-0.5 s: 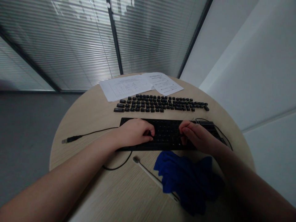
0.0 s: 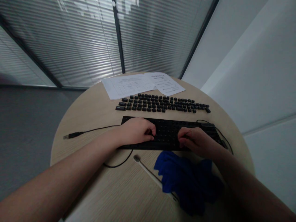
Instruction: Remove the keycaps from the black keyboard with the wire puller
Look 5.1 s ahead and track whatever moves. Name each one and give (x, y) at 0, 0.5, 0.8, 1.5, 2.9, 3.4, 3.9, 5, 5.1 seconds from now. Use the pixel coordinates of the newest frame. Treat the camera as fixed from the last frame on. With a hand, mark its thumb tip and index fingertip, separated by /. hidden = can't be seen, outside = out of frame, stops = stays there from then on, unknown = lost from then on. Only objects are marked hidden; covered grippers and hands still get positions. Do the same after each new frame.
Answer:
wire keycap puller: (187, 136) (189, 136) (193, 127) (183, 138) (190, 140) hidden hidden (203, 119) (203, 117)
small black keycap: hidden hidden (173, 128) (162, 132) (168, 134) (174, 112) (168, 110) stops
left hand: (151, 138)/(154, 136) (151, 138)/(153, 137) (150, 137)/(153, 137) (164, 137)/(163, 134) (168, 139)/(157, 132) (156, 135)/(160, 127) (154, 138)/(159, 131) (153, 136)/(159, 129) (155, 136)/(160, 127)
right hand: (177, 140)/(181, 147) (184, 131)/(183, 137) (197, 122)/(192, 127) (189, 140)/(180, 144) (172, 136)/(168, 133) (175, 114)/(175, 112) (169, 112)/(168, 111) (201, 119)/(196, 116) (202, 118)/(198, 116)

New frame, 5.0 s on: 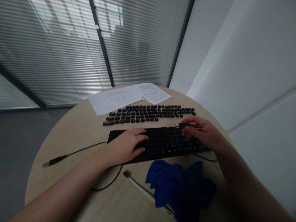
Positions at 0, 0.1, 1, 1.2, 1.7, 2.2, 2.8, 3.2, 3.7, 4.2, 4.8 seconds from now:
wire keycap puller: (186, 125) (186, 124) (181, 135) (179, 135) (179, 138) (179, 137) (177, 137) (177, 143) (176, 144) (178, 142) (182, 136)
left hand: (144, 148)/(150, 140) (146, 148)/(151, 138) (150, 157)/(153, 140) (150, 151)/(154, 139) (148, 149)/(154, 139) (148, 149)/(154, 139) (148, 150)/(154, 140) (148, 149)/(154, 140) (148, 149)/(154, 139) (148, 150)/(154, 140) (152, 144)/(155, 134)
right hand: (184, 126)/(181, 123) (185, 125)/(182, 122) (176, 138)/(176, 142) (172, 137)/(174, 141) (171, 140)/(171, 143) (172, 139)/(173, 142) (170, 139)/(173, 143) (169, 149)/(174, 151) (167, 150)/(169, 152) (167, 146)/(170, 147) (180, 138)/(176, 140)

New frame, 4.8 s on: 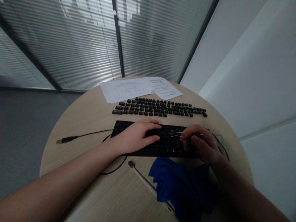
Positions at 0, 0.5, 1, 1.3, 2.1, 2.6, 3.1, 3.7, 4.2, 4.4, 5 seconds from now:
wire keycap puller: (192, 135) (183, 145) (178, 146) (182, 145) (184, 147) (184, 146) hidden hidden hidden (209, 132) (199, 136)
small black keycap: (172, 133) (162, 139) (160, 136) (160, 132) (165, 139) (166, 136) (172, 114) stops
left hand: (158, 138)/(162, 129) (162, 143)/(162, 142) (161, 139)/(159, 138) (161, 133)/(160, 133) (163, 145)/(168, 143) (162, 139)/(167, 132) (151, 135)/(150, 137) (151, 132)/(151, 134) (150, 134)/(149, 136) (152, 137)/(153, 140) (159, 154)/(167, 148)
right hand: (190, 137)/(185, 138) (183, 150)/(174, 151) (179, 153)/(170, 154) (190, 155)/(171, 150) (168, 144)/(165, 137) (171, 142)/(169, 140) (173, 117)/(172, 115) (171, 116)/(169, 114) unknown

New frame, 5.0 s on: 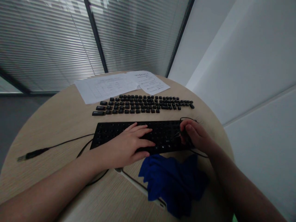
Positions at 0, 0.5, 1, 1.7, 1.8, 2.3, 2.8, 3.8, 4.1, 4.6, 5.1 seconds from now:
wire keycap puller: (186, 130) (182, 131) (181, 133) (183, 136) (182, 136) (185, 139) (186, 142) (191, 139) (179, 145) (165, 149) (174, 138)
wide black keycap: hidden hidden hidden hidden hidden hidden hidden (171, 137) (158, 137) (148, 136) (147, 132)
left hand: (148, 153)/(156, 146) (148, 153)/(155, 146) (148, 153)/(155, 146) (148, 154)/(155, 147) (148, 154)/(155, 147) (148, 154)/(155, 147) (148, 154)/(156, 147) (149, 146)/(155, 139) (155, 140)/(151, 140) (149, 136)/(145, 142) (143, 135)/(139, 142)
right hand: (182, 125)/(180, 132) (176, 126)/(177, 134) (174, 128)/(177, 138) (176, 132)/(177, 141) (176, 133)/(177, 141) (181, 130)/(180, 140) (185, 131)/(183, 142) (190, 135)/(184, 141) (174, 149)/(172, 152) (161, 159)/(159, 155) (171, 135)/(168, 140)

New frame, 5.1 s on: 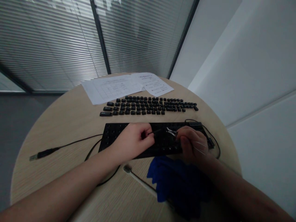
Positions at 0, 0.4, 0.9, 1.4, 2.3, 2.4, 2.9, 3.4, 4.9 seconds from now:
wire keycap puller: (184, 139) (181, 142) hidden hidden hidden hidden (194, 145) (194, 145) (213, 130)
wide black keycap: (156, 133) (162, 138) (171, 112) stops
left hand: (152, 136)/(148, 142) (156, 140)/(153, 145) (154, 136)/(152, 135) (148, 139)/(151, 135) (149, 138)/(151, 136) (149, 138)/(151, 137) (149, 137)/(151, 137) (149, 137)/(151, 136) (152, 142)/(156, 138)
right hand: (180, 136)/(177, 141) (170, 141)/(163, 136) (174, 115)/(172, 113) (173, 114)/(171, 113) (182, 118)/(179, 118) (186, 129)/(181, 130) (188, 146)/(183, 148) (188, 146)/(183, 148) (217, 127)/(198, 125)

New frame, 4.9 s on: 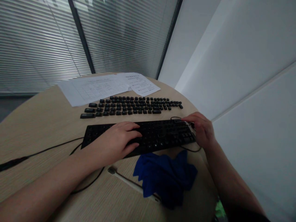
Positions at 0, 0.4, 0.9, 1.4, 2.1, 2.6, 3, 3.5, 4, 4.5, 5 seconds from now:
wire keycap puller: (192, 126) (193, 122) (193, 126) (187, 126) (190, 129) (188, 130) (187, 130) (185, 131) (189, 130) (195, 127) (191, 123)
small black keycap: hidden hidden hidden hidden hidden hidden hidden hidden hidden (182, 130) (171, 127)
left hand: (137, 142)/(142, 138) (135, 142)/(141, 138) (136, 142)/(141, 139) (136, 136)/(139, 139) (138, 141)/(141, 132) (138, 141)/(142, 133) (138, 142)/(143, 133) (138, 141)/(142, 133) (137, 141)/(142, 133) (137, 142)/(141, 133) (139, 142)/(144, 132)
right hand: (195, 122)/(180, 122) (194, 120)/(191, 124) (198, 118)/(191, 125) (187, 123)/(186, 125) (184, 127)/(184, 130) (181, 128)/(180, 131) (180, 129)/(179, 131) (177, 131)/(178, 133) (181, 128)/(181, 131) (194, 120)/(193, 125) (187, 119)/(185, 123)

